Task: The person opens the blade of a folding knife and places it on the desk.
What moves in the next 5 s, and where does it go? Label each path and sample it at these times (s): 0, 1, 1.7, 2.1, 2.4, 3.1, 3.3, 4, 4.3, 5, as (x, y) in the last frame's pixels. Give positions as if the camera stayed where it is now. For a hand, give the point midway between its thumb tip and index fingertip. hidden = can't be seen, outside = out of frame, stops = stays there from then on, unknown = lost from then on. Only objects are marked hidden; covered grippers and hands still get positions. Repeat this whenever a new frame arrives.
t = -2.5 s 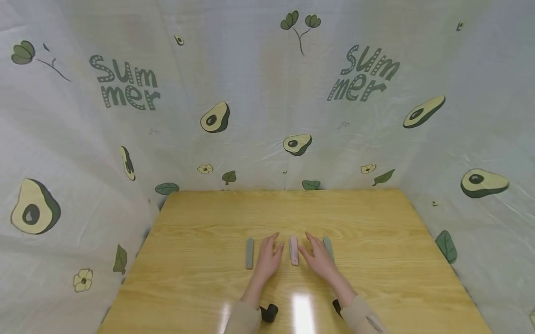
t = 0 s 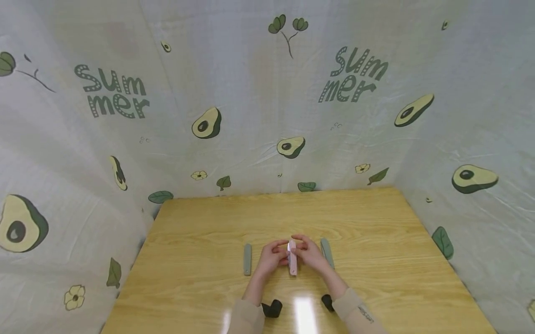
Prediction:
pink folding knife: (293, 258) (294, 257) (296, 257) (296, 257) (296, 259) (296, 256) (296, 256) (295, 253) (294, 250) (291, 245)
left hand: (290, 251) (290, 250) (285, 250) (280, 250) (278, 250) (275, 249) (274, 249) (271, 247) stops
right hand: (294, 247) (296, 247) (300, 246) (303, 246) (304, 247) (308, 247) (309, 247) (312, 244) stops

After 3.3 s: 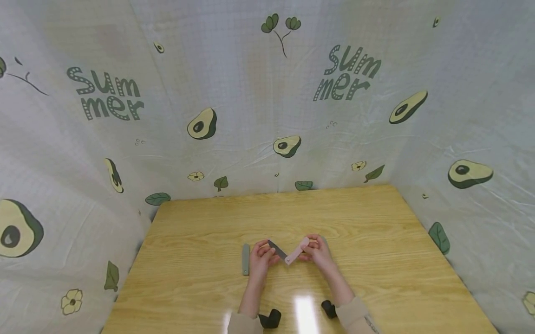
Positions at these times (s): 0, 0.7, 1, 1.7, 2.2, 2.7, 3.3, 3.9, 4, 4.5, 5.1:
pink folding knife: (294, 255) (293, 251) (292, 248) (288, 244) stops
left hand: (272, 248) (269, 247) (267, 246) (265, 249) (263, 248) (261, 247) (261, 248) (264, 252) (264, 252) (255, 251) (233, 257)
right hand: (306, 245) (309, 243) (310, 242) (311, 241) (311, 241) (311, 238) (310, 245) (309, 248) (309, 248) (301, 247) (265, 254)

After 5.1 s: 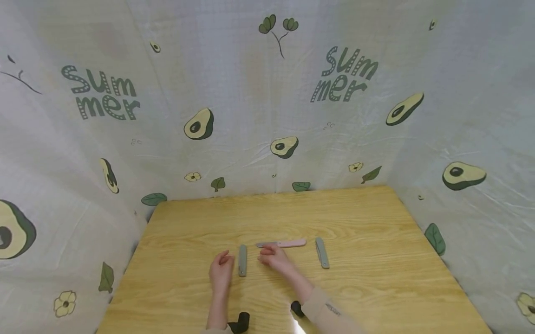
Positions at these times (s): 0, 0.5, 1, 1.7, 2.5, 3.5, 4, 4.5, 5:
green folding knife: (242, 261) (242, 261) (243, 261) (252, 259) (276, 256) (281, 254) (282, 253) stops
left hand: (230, 257) (230, 262) (236, 263) (246, 259) (272, 252) (277, 251) (277, 251) (275, 250) (271, 247)
right hand: (262, 255) (251, 259) (250, 258) (252, 254) (275, 246) (281, 244) (283, 243) (286, 242) (289, 240)

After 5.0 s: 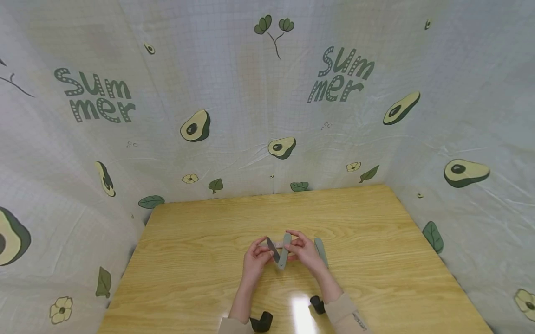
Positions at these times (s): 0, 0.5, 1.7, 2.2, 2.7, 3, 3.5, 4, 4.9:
left hand: (270, 248) (266, 246) (262, 247) (260, 246) (260, 247) (261, 248) (260, 249) (260, 251) (257, 257)
right hand: (288, 241) (292, 240) (298, 239) (302, 239) (304, 239) (306, 239) (306, 241) (306, 244) (310, 250)

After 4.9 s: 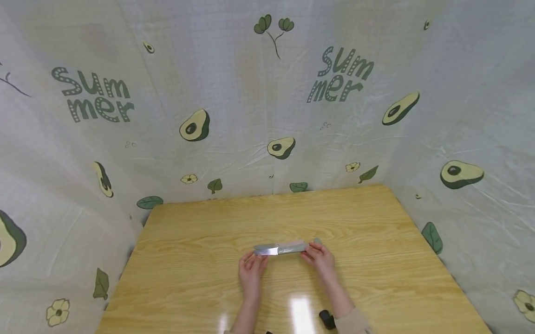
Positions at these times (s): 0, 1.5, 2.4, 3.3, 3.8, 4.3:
green folding knife: (282, 250) (282, 263) stops
green folding knife: (318, 243) (318, 243) (318, 243) (322, 254) (319, 254) (312, 255)
left hand: (256, 258) (259, 271) (310, 249) (320, 249) (317, 249) (309, 249)
right hand: (310, 250) (313, 266) (336, 251) (332, 251) (328, 248) (315, 247)

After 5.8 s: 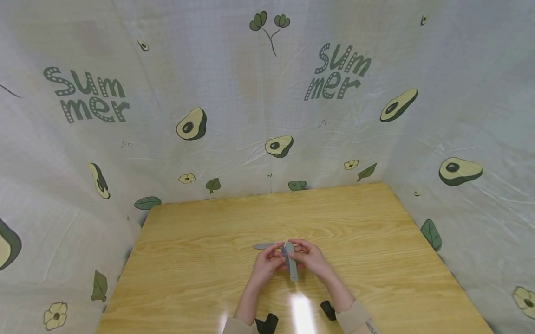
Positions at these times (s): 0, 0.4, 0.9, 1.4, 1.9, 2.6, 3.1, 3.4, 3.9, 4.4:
left hand: (287, 256) (287, 254) (284, 254) (283, 253) (281, 253) (277, 251) (274, 251) (271, 250) (269, 249) (267, 248)
right hand: (292, 250) (292, 249) (294, 247) (296, 246) (299, 245) (302, 244) (303, 244) (305, 244) (307, 244) (311, 243)

